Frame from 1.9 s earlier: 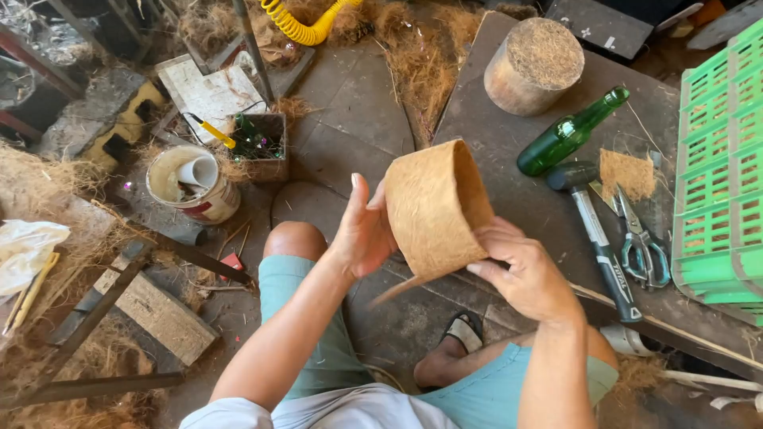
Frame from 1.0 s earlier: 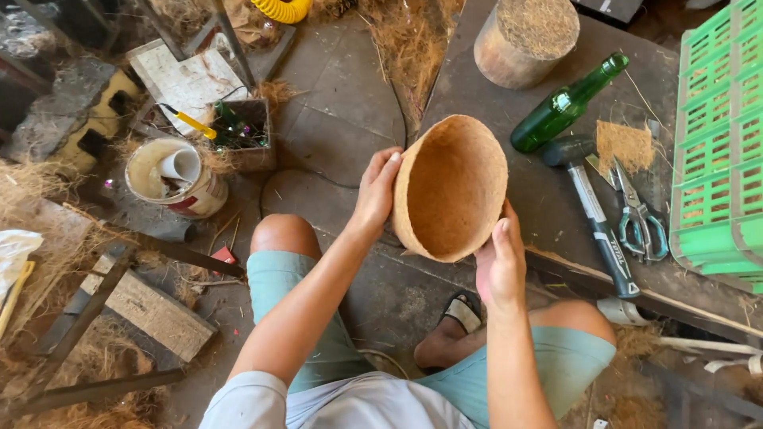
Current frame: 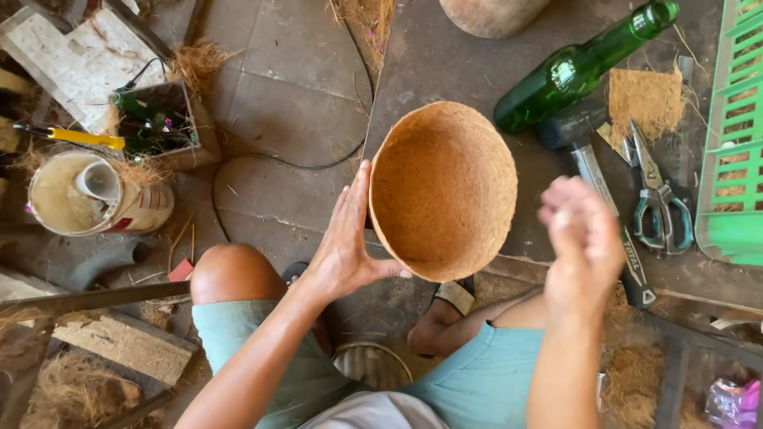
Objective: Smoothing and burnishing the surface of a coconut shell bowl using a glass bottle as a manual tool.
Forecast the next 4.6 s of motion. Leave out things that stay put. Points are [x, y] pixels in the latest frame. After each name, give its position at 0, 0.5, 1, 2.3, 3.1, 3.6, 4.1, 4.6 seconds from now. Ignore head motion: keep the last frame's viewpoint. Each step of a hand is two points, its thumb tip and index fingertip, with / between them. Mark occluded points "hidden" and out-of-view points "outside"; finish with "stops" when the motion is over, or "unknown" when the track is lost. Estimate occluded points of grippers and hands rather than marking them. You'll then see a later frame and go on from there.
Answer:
brown coconut fiber bowl: [442, 191] [438, 177] [416, 177] [413, 177] [411, 170] [427, 173] stops
green glass bottle: [575, 72] [578, 69] [483, 133] [478, 118] [446, 144] [452, 153] [458, 165] [470, 186]
left hand: [414, 280]/[365, 169] [348, 167]/[382, 106] [343, 145]/[403, 106] [366, 96]/[440, 94] [325, 166]/[371, 109] [346, 178]/[388, 122] [344, 203]/[369, 141] [354, 208]/[368, 146]
right hand: [556, 214]/[575, 178] [591, 54]/[606, 30] [465, 134]/[482, 94] [440, 115]/[478, 85] [406, 150]/[436, 110] [407, 166]/[434, 124] [418, 175]/[445, 133] [439, 185]/[462, 145]

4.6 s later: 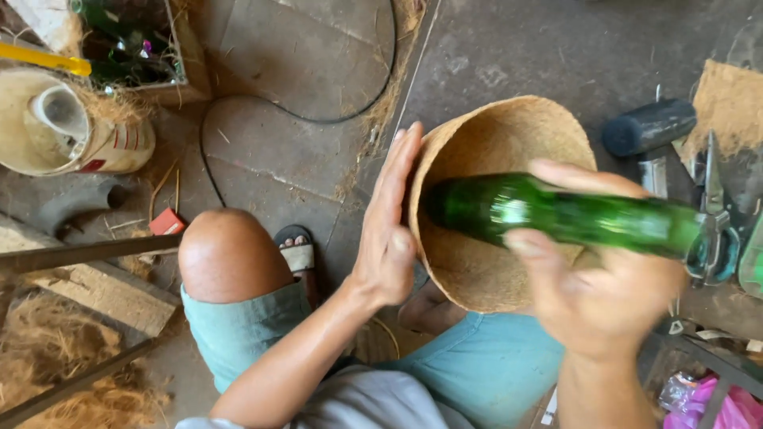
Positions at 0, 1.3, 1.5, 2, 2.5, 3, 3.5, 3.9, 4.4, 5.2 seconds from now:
brown coconut fiber bowl: [503, 204] [512, 204] [514, 205] [529, 200] [531, 206] [520, 250] [460, 189] [456, 173] [449, 180] [450, 174]
green glass bottle: [548, 214] [533, 201] [609, 221] [514, 216] [584, 242] [602, 247] [571, 217] [557, 175] [519, 94] [528, 119]
left hand: [404, 235]/[421, 136] [413, 148]/[475, 84] [372, 210]/[411, 120] [412, 220]/[434, 139] [417, 245]/[422, 149] [428, 263]/[421, 184] [358, 132]/[405, 75] [325, 71]/[435, 45] [356, 85]/[454, 67] [360, 90]/[454, 76]
right hand: [527, 226]/[561, 168] [503, 227]/[548, 167] [587, 242]/[633, 177] [470, 254]/[523, 184] [553, 267]/[596, 206] [592, 263]/[626, 206] [546, 240]/[583, 163] [538, 184]/[576, 132] [479, 105]/[544, 51] [506, 129]/[564, 81]

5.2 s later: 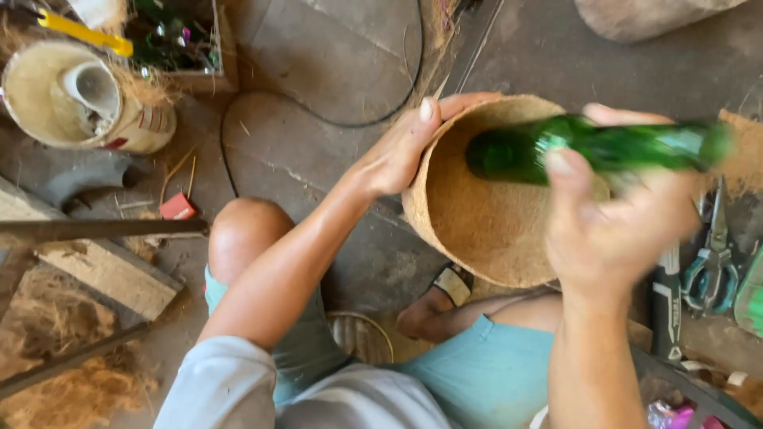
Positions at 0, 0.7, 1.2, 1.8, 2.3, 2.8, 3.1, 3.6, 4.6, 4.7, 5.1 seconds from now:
brown coconut fiber bowl: [501, 193] [508, 201] [522, 204] [539, 199] [528, 202] [536, 195] [546, 184] [535, 195] [538, 195] [541, 196] [552, 203]
green glass bottle: [584, 150] [544, 139] [570, 145] [545, 178] [594, 153] [546, 156] [539, 182] [558, 185] [679, 218] [688, 222] [584, 227]
left hand: [431, 111]/[500, 106] [418, 130]/[486, 92] [432, 124]/[503, 85] [434, 128]/[503, 83] [417, 140]/[480, 98] [435, 151]/[489, 112] [430, 153]/[488, 112] [434, 154]/[490, 117] [437, 170]/[447, 103] [441, 212]/[432, 123] [455, 209]/[457, 132]
right hand: [567, 157]/[616, 121] [518, 150]/[565, 110] [534, 159]/[587, 115] [509, 190]/[567, 143] [555, 164]/[617, 119] [499, 174]/[563, 133] [489, 217]/[552, 167] [544, 199]/[572, 157] [753, 241]/[724, 232] [739, 244]/[741, 199] [557, 247]/[603, 194]

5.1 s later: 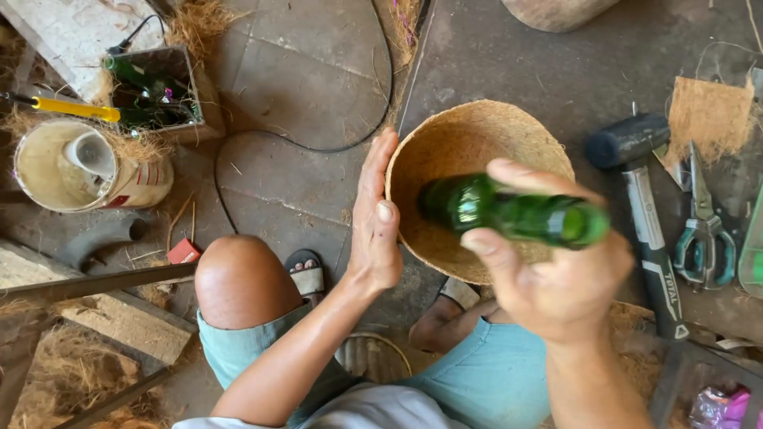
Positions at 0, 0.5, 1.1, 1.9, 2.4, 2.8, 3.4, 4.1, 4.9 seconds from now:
brown coconut fiber bowl: [480, 192] [479, 186] [475, 186] [478, 183] [482, 198] [460, 175] [410, 215] [434, 232] [431, 222]
green glass bottle: [501, 210] [483, 226] [465, 203] [577, 190] [698, 214] [730, 245] [690, 242] [630, 259] [447, 165]
left hand: [384, 211]/[390, 138] [462, 289]/[363, 193] [477, 269]/[374, 182] [467, 290]/[369, 192] [447, 173]/[420, 86] [412, 97]/[448, 93] [338, 255]/[291, 184] [365, 324]/[334, 190] [368, 120]/[449, 138]
right hand: [477, 233]/[515, 176] [457, 263]/[504, 195] [448, 233]/[465, 166] [574, 214]/[588, 155] outside outside outside [641, 289]/[702, 215] [435, 180]/[481, 129]

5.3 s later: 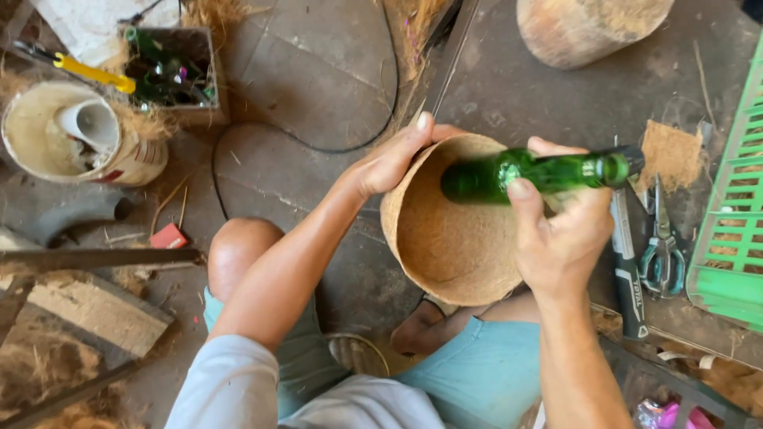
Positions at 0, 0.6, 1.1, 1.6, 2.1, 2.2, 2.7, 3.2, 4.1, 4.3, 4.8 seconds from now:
brown coconut fiber bowl: [459, 219] [480, 239] [476, 232] [473, 242] [476, 256] [473, 257] [477, 259] [476, 261] [481, 224] [484, 215] [497, 208]
green glass bottle: [527, 175] [570, 222] [530, 185] [557, 222] [580, 258] [552, 236] [583, 250] [560, 264] [589, 250] [579, 263] [575, 256]
left hand: [428, 115]/[478, 147] [397, 160]/[450, 145] [486, 137]/[519, 173] [486, 153]/[512, 176] [470, 183]/[498, 175] [474, 185]/[502, 182] [472, 183]/[502, 184] [474, 184]/[500, 184] [448, 284]/[404, 223] [453, 294]/[399, 224] [470, 279]/[414, 215]
right hand: [522, 179]/[553, 148] [564, 225]/[601, 195] [527, 190]/[564, 166] [558, 218]/[582, 192] [575, 264]/[615, 236] [548, 242]/[585, 214] [576, 247]/[612, 223] [556, 269]/[589, 240] [595, 259]/[626, 230] [586, 273]/[614, 235] [567, 276]/[589, 234]

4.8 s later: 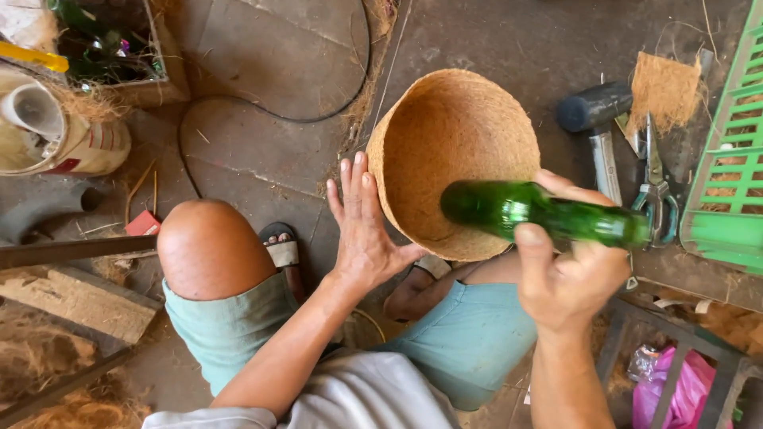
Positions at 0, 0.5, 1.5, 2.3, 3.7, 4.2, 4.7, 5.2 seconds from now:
brown coconut fiber bowl: [454, 166] [462, 155] [457, 162] [462, 154] [457, 159] [464, 149] [471, 163] [471, 163]
green glass bottle: [533, 213] [541, 205] [549, 140] [576, 178] [510, 110] [525, 158] [721, 233] [611, 211]
left hand: [437, 246]/[365, 181] [436, 241]/[371, 178] [444, 239]/[371, 166] [444, 236]/[372, 158] [443, 239]/[374, 156] [439, 243]/[374, 159] [401, 239]/[356, 166] [493, 282]/[482, 251]
right hand: [522, 236]/[550, 187] [532, 221]/[565, 179] [539, 140]/[580, 102] [565, 189]/[595, 143] [498, 116]/[537, 71] [524, 175]/[555, 128] outside [636, 232]/[648, 234]

